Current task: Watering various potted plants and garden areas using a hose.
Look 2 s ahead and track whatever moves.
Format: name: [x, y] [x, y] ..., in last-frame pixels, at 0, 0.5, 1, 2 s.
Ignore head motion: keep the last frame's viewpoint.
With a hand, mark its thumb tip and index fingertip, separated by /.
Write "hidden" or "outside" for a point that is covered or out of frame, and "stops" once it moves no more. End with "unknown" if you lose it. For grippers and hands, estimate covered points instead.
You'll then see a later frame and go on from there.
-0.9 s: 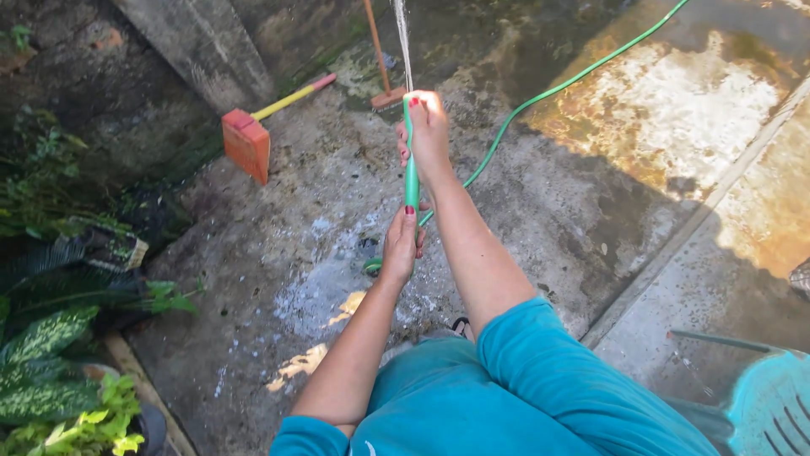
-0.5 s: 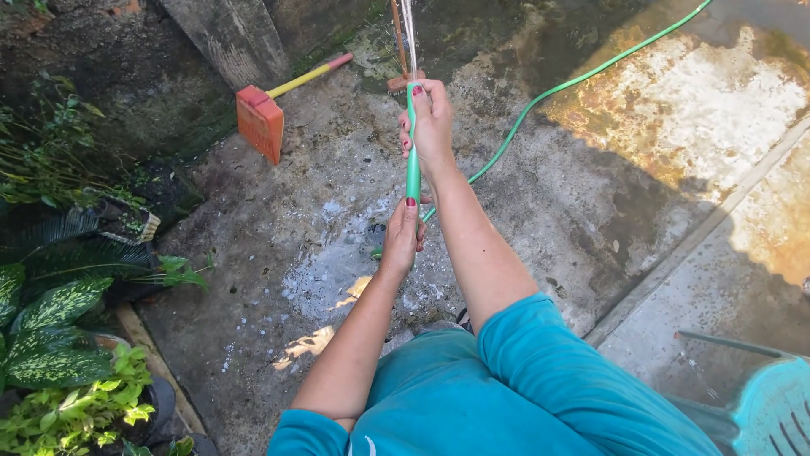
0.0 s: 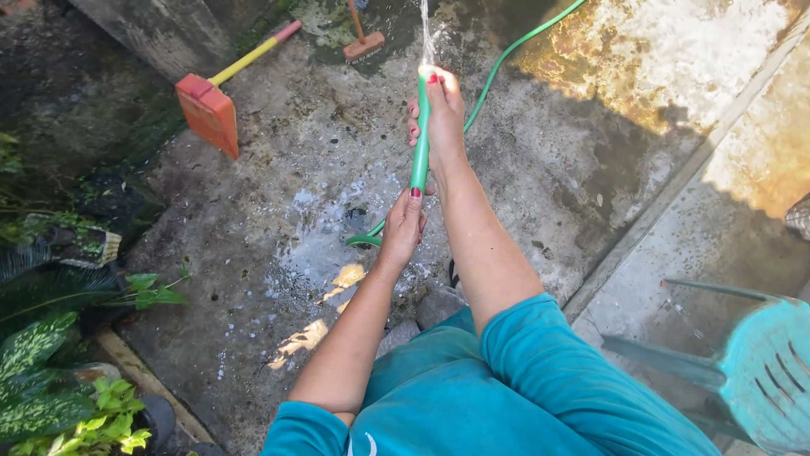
green garden hose: [420, 158] [439, 93] [420, 119] [383, 176]
left hand: [415, 191]/[433, 194] [439, 121]/[449, 128] [421, 130]/[431, 140] [396, 159]/[395, 158]
right hand: [432, 74]/[424, 67] [456, 34]/[440, 31] [455, 131]/[453, 133] [450, 188]/[452, 185]

